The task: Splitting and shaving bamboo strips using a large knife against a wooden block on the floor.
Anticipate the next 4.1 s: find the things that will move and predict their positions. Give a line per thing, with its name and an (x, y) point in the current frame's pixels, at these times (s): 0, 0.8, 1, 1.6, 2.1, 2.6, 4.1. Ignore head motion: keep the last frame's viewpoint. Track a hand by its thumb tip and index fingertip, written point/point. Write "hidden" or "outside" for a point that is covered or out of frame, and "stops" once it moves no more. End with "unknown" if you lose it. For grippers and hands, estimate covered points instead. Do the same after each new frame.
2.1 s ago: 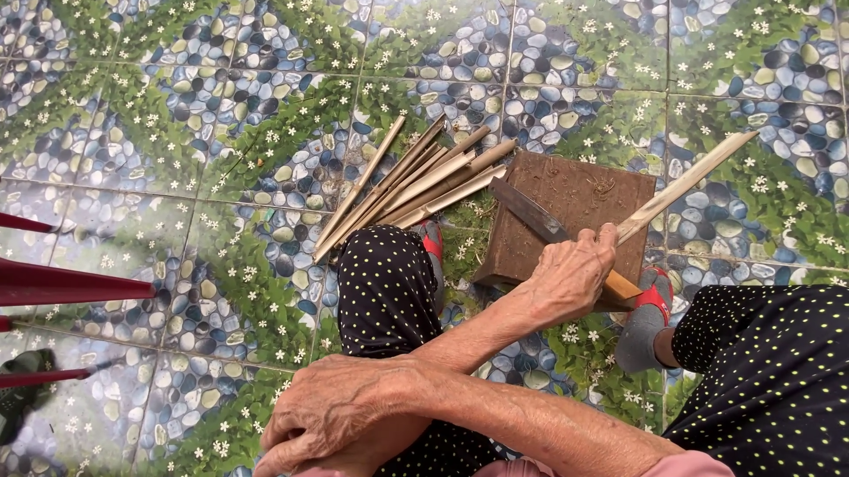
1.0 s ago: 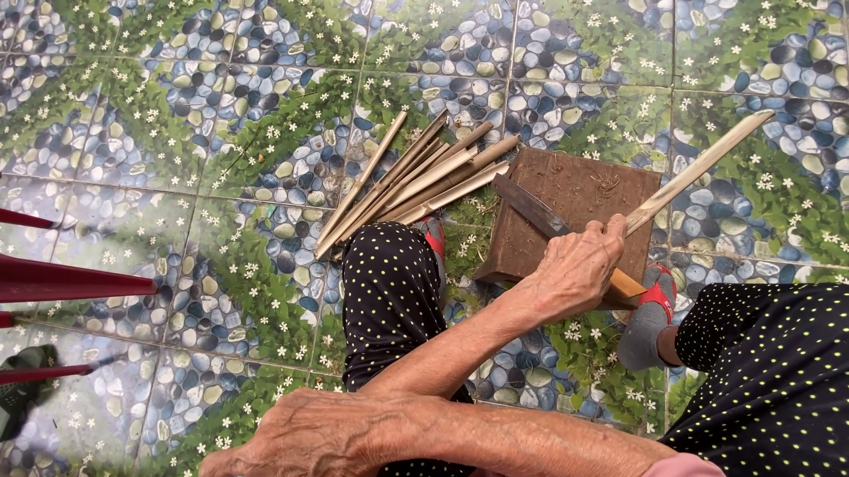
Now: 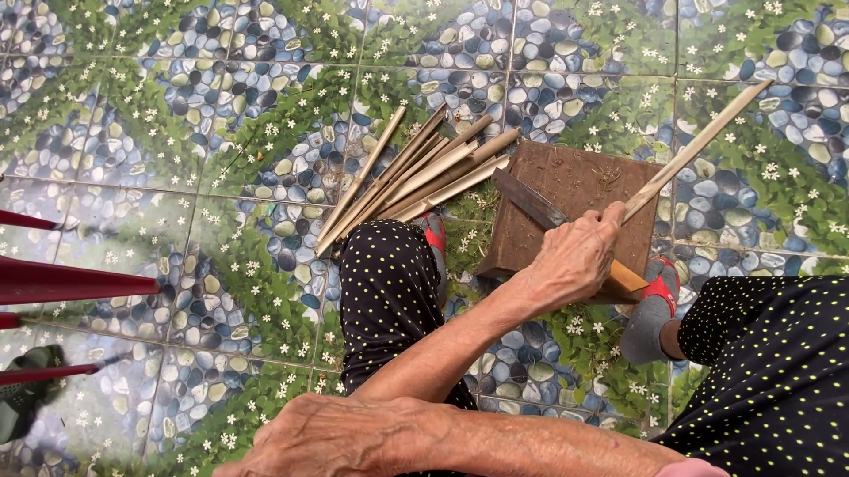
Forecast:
long split bamboo strip: (635, 203) (602, 194) (573, 178) (580, 178) (514, 161) (501, 153) (500, 154)
large knife with orange wooden handle: (564, 227) (564, 227) (564, 227) (564, 227) (568, 242) (662, 281) (617, 236)
left hand: (606, 242)/(615, 230) (594, 221)/(601, 194) (577, 204)/(583, 165) (623, 198)/(614, 159) (563, 151)/(558, 140) (538, 136)/(527, 121) (499, 139)/(492, 123)
right hand: outside/(299, 476) (334, 444)/(303, 444) (601, 245)/(575, 259) (666, 157)/(642, 153) (560, 258)/(574, 231) (652, 258)/(638, 263) (592, 246)/(616, 219)

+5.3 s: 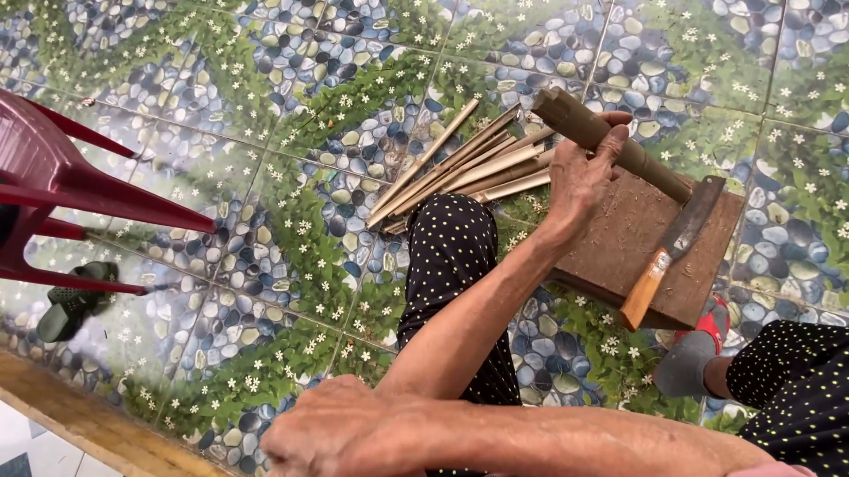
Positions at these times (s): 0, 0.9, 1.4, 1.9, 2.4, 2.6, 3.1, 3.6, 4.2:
long split bamboo strip: (614, 146) (611, 148) (623, 152) (627, 147) (630, 154) (628, 149) (606, 152) (609, 154) (613, 154)
large knife with orange wooden handle: (671, 250) (671, 250) (671, 250) (672, 254) (698, 255) (699, 259) (675, 245) stops
left hand: (627, 128)/(630, 118) (619, 136)/(621, 125) (637, 136)/(634, 124) (646, 138)/(647, 121) (655, 145)/(652, 128) (662, 145)/(654, 126) (621, 149)/(607, 138) (626, 149)/(611, 137) (631, 150)/(616, 140)
right hand: (268, 471)/(314, 469) (416, 454)/(419, 422) (429, 432)/(451, 451) (631, 262)/(688, 248) (697, 240)/(692, 237) (695, 241)/(692, 236) (662, 210)/(656, 230) (654, 210)/(644, 231) (658, 208)/(652, 231)

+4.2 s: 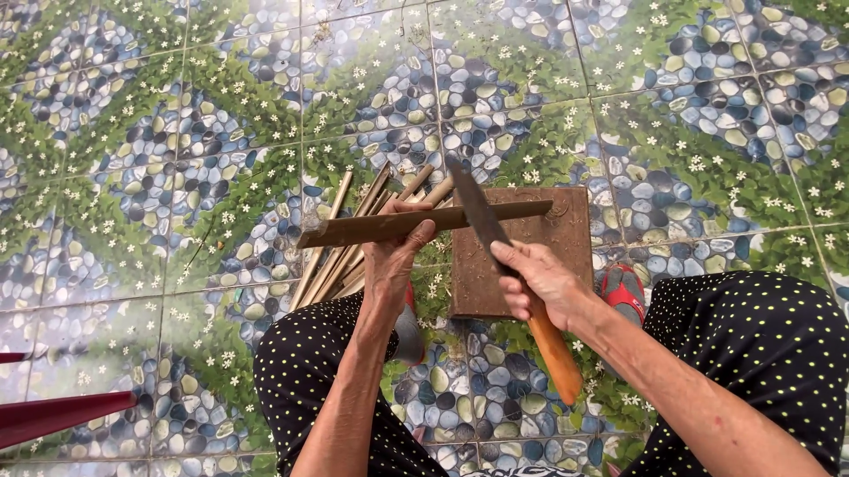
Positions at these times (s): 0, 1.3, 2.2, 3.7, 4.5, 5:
large knife with orange wooden handle: (511, 272) (519, 278) (497, 283) (511, 281) (512, 277) (520, 275)
left hand: (434, 215)/(424, 207) (429, 218)/(420, 206) (382, 223)/(369, 212) (400, 223)/(381, 212) stops
right hand: (496, 242)/(502, 262) (502, 245)/(499, 259) (479, 247)/(483, 261) (497, 241)/(500, 254) stops

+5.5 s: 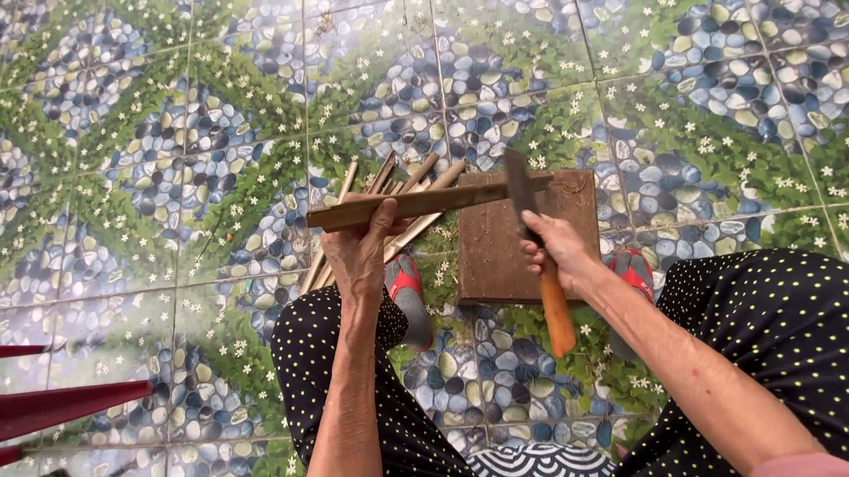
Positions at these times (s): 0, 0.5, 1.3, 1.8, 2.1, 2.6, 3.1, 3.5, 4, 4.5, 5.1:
long split bamboo strip: (430, 201) (432, 205) (423, 207) (400, 210) (400, 210) (398, 213) (403, 211) (407, 208) (412, 209) stops
large knife with orange wooden handle: (537, 248) (526, 252) (556, 246) (536, 258) (537, 258) (527, 267) (526, 264) (521, 262) (508, 263) (523, 257) (537, 249)
left hand: (393, 199)/(389, 202) (401, 203)/(397, 208) (390, 198)/(381, 194) (384, 184)/(371, 208) (376, 184)/(352, 210) (365, 181)/(327, 214) (365, 200)/(352, 194) (370, 196)/(355, 191) (377, 197)/(372, 194) (381, 199)/(379, 192) (381, 201)/(381, 193)
right hand: (521, 214)/(529, 226) (500, 219)/(507, 233) (545, 214)/(543, 219) (522, 228)/(525, 238) (518, 227)/(523, 237) (506, 231)/(517, 243) (506, 229)/(517, 242) (502, 227)/(512, 240) (498, 223)/(507, 239) (507, 224)/(512, 235) (523, 218)/(526, 227)

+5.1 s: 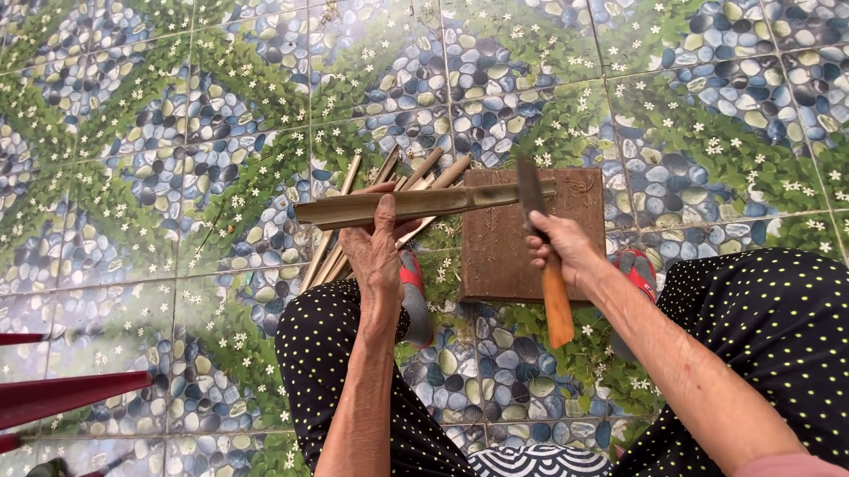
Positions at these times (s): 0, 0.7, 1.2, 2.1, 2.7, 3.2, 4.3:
long split bamboo strip: (424, 203) (424, 200) (418, 187) (709, 131) (517, 137) (466, 171) (411, 191)
large knife with orange wooden handle: (544, 246) (569, 256) (675, 187) outside (735, 132) (590, 242) (548, 276)
left hand: (388, 195)/(388, 187) (389, 192)/(377, 186) (315, 196)/(329, 199) (522, 213)/(503, 233) (532, 187)/(523, 188) (498, 175)/(491, 180) (413, 177)/(417, 179)
right hand: (530, 214)/(533, 224) (567, 232)/(560, 238) (656, 169)/(660, 164) outside (675, 112)/(668, 86) (589, 206)/(576, 204) (540, 244)/(537, 240)

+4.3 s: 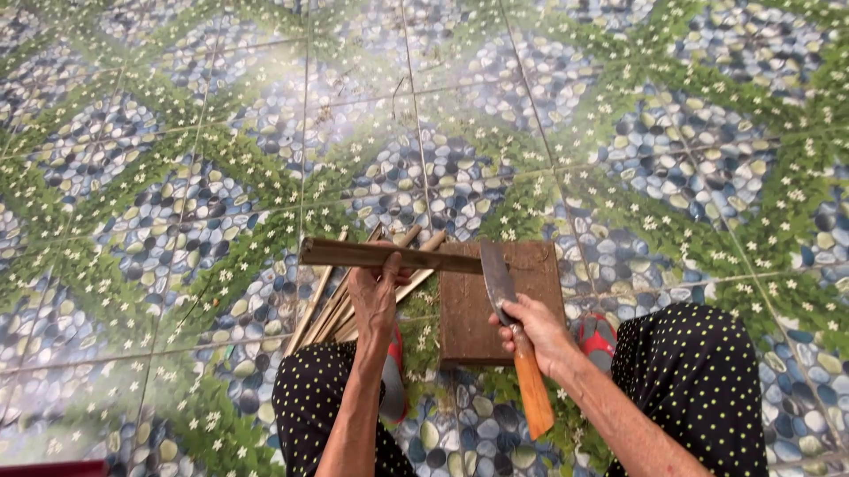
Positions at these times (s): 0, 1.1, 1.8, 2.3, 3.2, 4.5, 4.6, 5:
long split bamboo strip: (395, 258) (405, 260) (416, 270) (409, 262) stops
large knife with orange wooden handle: (515, 333) (507, 313) (533, 326) (534, 318) (526, 322) (490, 321) (498, 320) (505, 314)
right hand: (505, 304)/(503, 300) (502, 297)/(500, 300) (523, 293)/(524, 303) (523, 287)/(527, 296) (515, 292)/(519, 302) (478, 287)/(481, 302) (485, 286)/(487, 300) (496, 284)/(498, 295)

